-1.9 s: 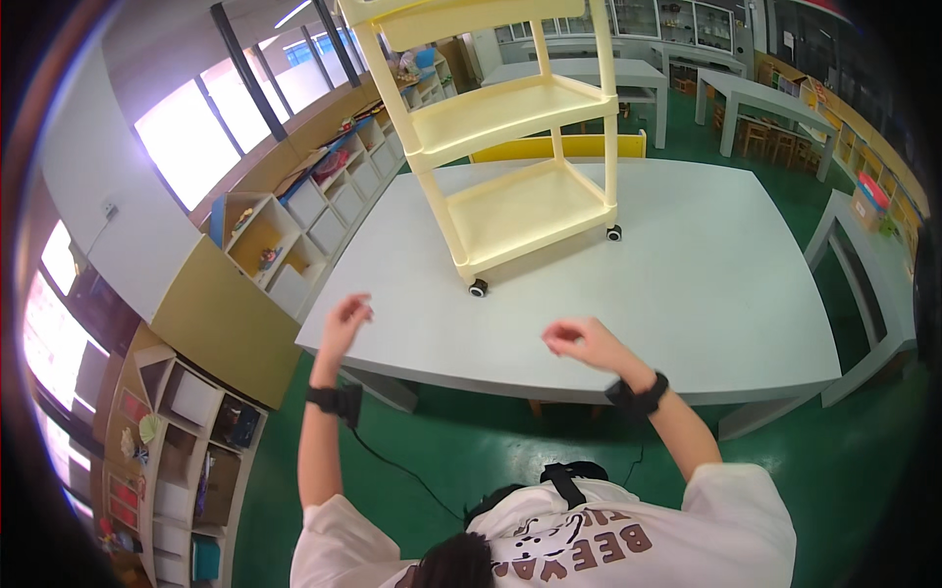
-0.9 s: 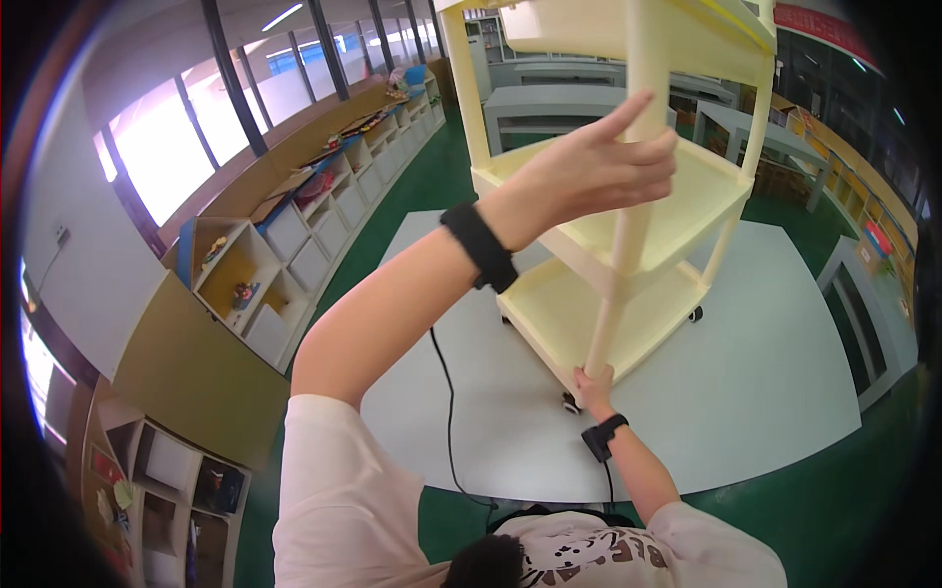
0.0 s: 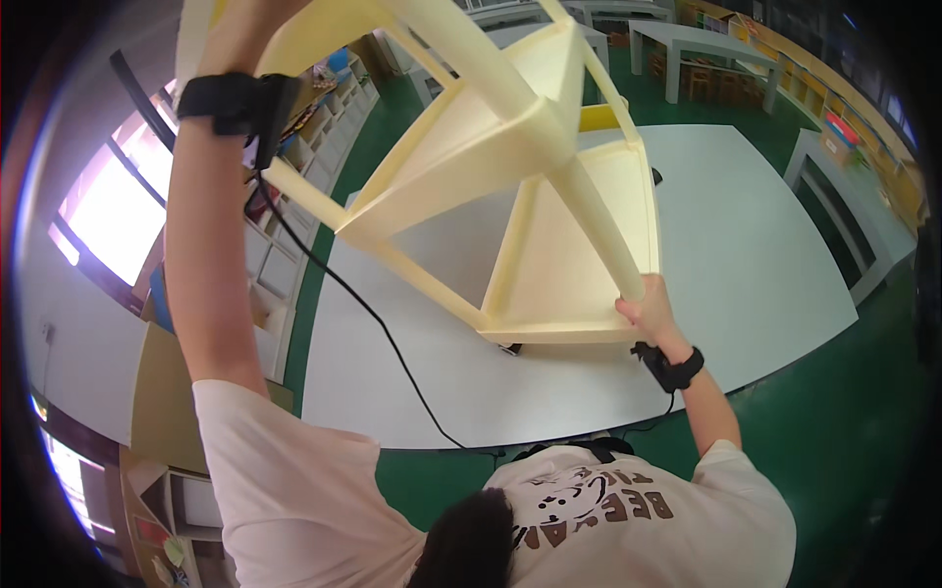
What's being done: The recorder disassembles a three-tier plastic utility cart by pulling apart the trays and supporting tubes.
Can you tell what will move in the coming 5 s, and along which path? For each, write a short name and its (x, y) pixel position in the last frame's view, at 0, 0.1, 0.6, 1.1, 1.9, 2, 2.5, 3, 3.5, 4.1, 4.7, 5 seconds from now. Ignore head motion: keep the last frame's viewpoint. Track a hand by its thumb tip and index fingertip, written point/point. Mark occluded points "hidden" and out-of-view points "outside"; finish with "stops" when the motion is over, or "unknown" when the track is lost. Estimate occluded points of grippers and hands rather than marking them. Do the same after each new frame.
cream three-tier plastic cart: (478, 147) (478, 156) (434, 218) (463, 265) (474, 253) (476, 255) (504, 247) (432, 267) (408, 270) (411, 274) (420, 278) (421, 272)
cream plastic cart handle: hidden hidden hidden hidden (298, 198) (298, 201) (322, 193) (255, 258) (261, 275) (258, 275) stops
cream plastic tray with drawer: (294, 37) (296, 51) (273, 153) (321, 242) (311, 271) (313, 272) (350, 275) (286, 304) (283, 302) (268, 310) (274, 310) (275, 306)
left hand: outside outside (231, 109)/(235, 95) (292, 231)/(292, 223) (351, 296)/(350, 285) (359, 307)/(355, 291) (331, 357)/(293, 334) (326, 343)/(314, 323) (339, 338)/(334, 316) (362, 350)/(353, 333) stops
right hand: (620, 299)/(629, 300) (631, 285)/(642, 285) (636, 256)/(639, 247) (654, 259)/(656, 250) (687, 255)/(686, 244) (689, 250)/(688, 240) (685, 242)/(678, 229) (458, 320)/(463, 282) (349, 337)/(375, 319) (342, 347)/(369, 319) stops

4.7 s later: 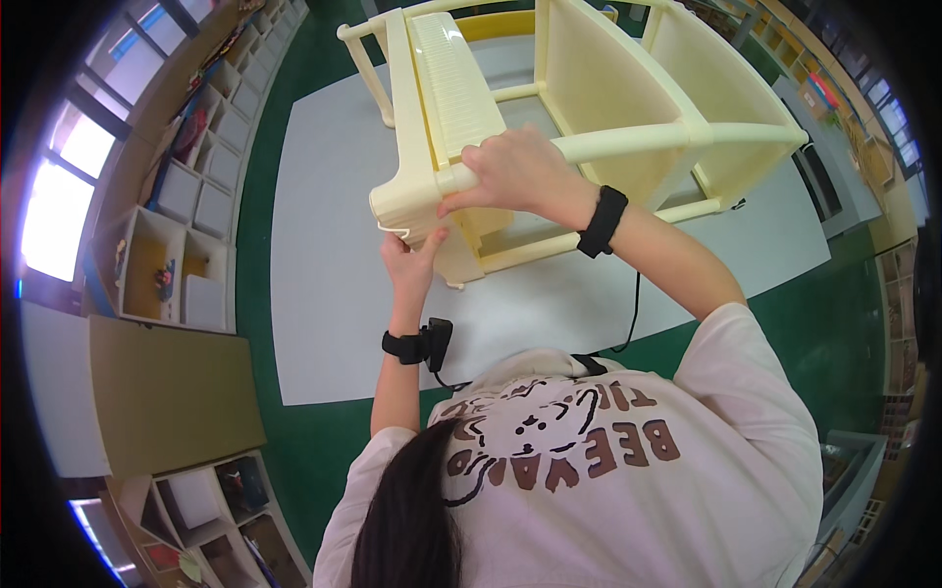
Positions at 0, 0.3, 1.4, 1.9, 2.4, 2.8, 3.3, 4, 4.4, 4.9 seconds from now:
cream three-tier plastic cart: (611, 110) (611, 105) (612, 118) (622, 125) (620, 125) (626, 132) (613, 113) (604, 91) (584, 100) (574, 108)
cream plastic cart handle: (367, 76) (368, 75) (359, 79) (365, 68) (364, 74) (363, 65) (362, 56) (365, 65) (367, 84) (368, 86)
cream plastic tray with drawer: (434, 118) (432, 112) (424, 131) (432, 141) (426, 147) (430, 154) (427, 136) (442, 123) (460, 139) (462, 155)
left hand: (445, 223)/(420, 206) (443, 222)/(418, 206) (438, 232)/(406, 212) (436, 235)/(405, 214) (433, 242)/(407, 221) (434, 247)/(409, 225) (425, 245)/(401, 225) (450, 260)/(426, 239) (350, 219)/(349, 206) (380, 55)/(374, 28)
right hand: (448, 210)/(499, 174) (449, 208)/(499, 169) (479, 256)/(489, 231) (488, 282)/(483, 264) (480, 283)/(479, 264) (476, 288)/(501, 274) (480, 284)/(503, 268) outside (421, 16)/(418, 12) (410, 37)/(419, 38)

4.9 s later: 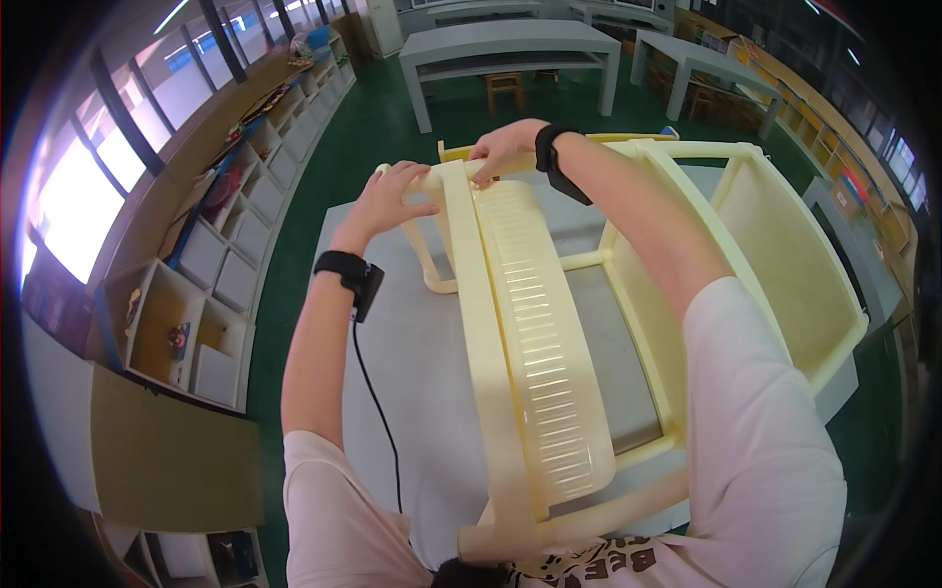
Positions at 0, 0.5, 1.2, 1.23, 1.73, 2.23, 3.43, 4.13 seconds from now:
cream plastic tray with drawer: (518, 345) (521, 354) (525, 356) (525, 356) (530, 353) stops
left hand: (433, 204)/(427, 162) (451, 190)/(422, 181) (448, 188)/(418, 186) (448, 189)/(418, 186) (440, 188)/(427, 179) stops

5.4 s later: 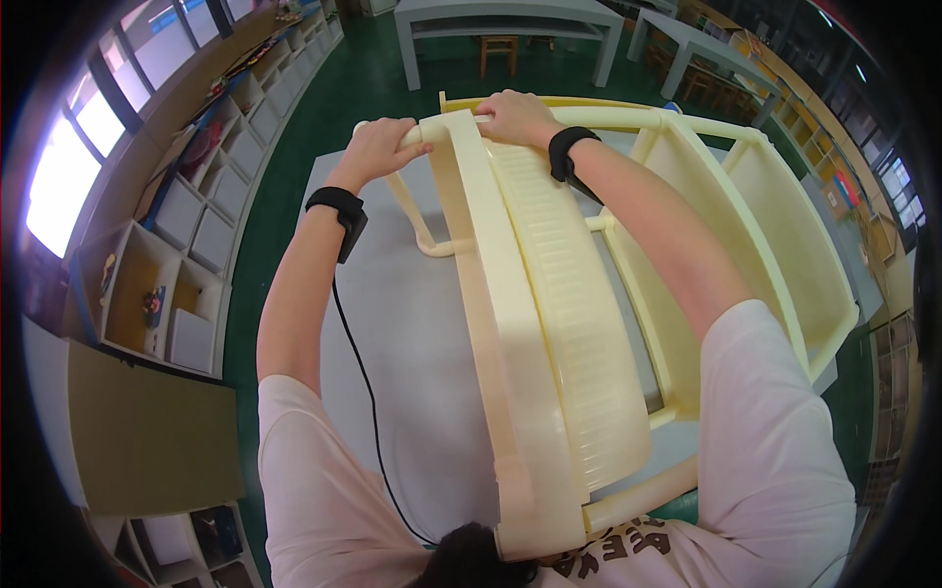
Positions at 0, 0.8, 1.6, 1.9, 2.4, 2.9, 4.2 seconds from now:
cream three-tier plastic cart: (662, 294) (667, 294) (663, 296) (669, 297) (668, 295) (668, 301) (702, 315)
cream plastic cart handle: (406, 201) (405, 202) (394, 208) (390, 256) (418, 315) (423, 322) (427, 348)
cream plastic tray with drawer: (537, 323) (544, 319) (551, 324) (551, 328) (552, 324) (551, 324) (560, 357)
left hand: (432, 144)/(410, 136) (427, 145)/(405, 143) (419, 197)/(420, 189) (422, 298)/(434, 286) (457, 391)/(461, 375) (458, 404)/(465, 386) (382, 417)/(384, 404)
right hand: (470, 123)/(476, 117) (469, 123)/(478, 115) (471, 121)/(480, 113) (468, 118)/(477, 108) (472, 115)/(479, 107) (471, 117)/(481, 109) (564, 142)/(569, 139)

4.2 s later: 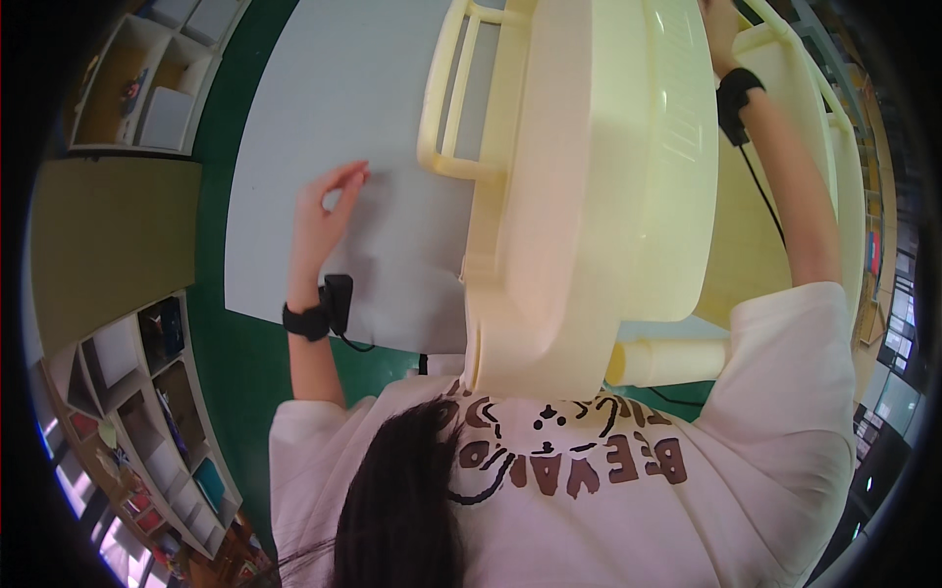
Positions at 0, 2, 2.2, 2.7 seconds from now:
cream three-tier plastic cart: (751, 220) (810, 253) (785, 240) (745, 203)
cream plastic tray with drawer: (589, 176) (646, 125) (646, 125) (612, 103)
left hand: (358, 176)/(365, 162) (490, 28)/(514, 19) (379, 194)/(418, 176) (437, 262)/(401, 206)
right hand: outside (783, 342)/(807, 307) (766, 335)/(798, 307) (638, 286)/(664, 281)

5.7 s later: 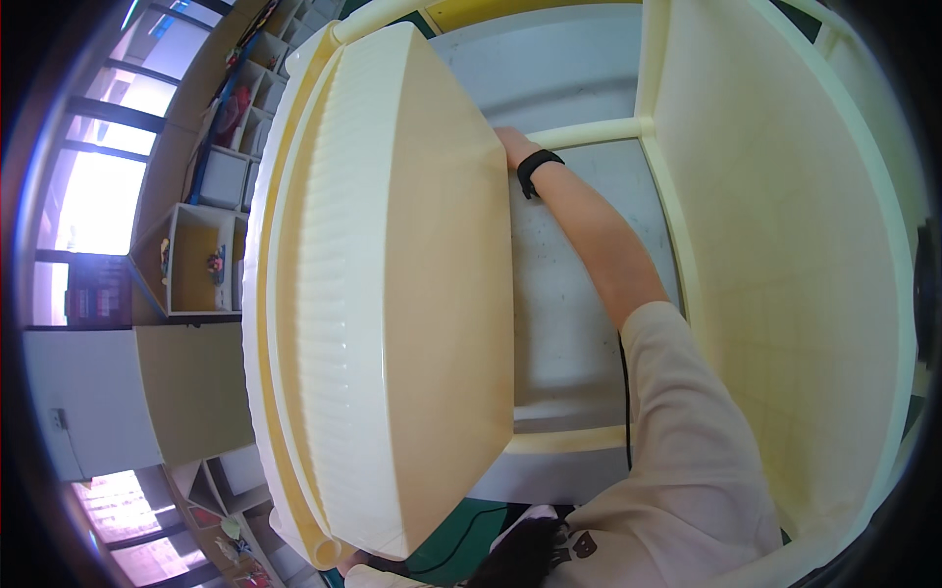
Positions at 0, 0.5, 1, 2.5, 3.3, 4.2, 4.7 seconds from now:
cream three-tier plastic cart: (751, 265) (761, 255) (761, 242) (806, 458) (888, 425) (771, 329) (720, 174)
cream plastic tray with drawer: hidden hidden (309, 438) (304, 507) (195, 496) (255, 370) (286, 310)
right hand: (470, 149)/(474, 145) (468, 146)/(465, 136) (536, 142)/(532, 133) (683, 478)/(694, 479) (725, 536)/(746, 524) (772, 223)/(799, 75) (501, 346)/(504, 307)

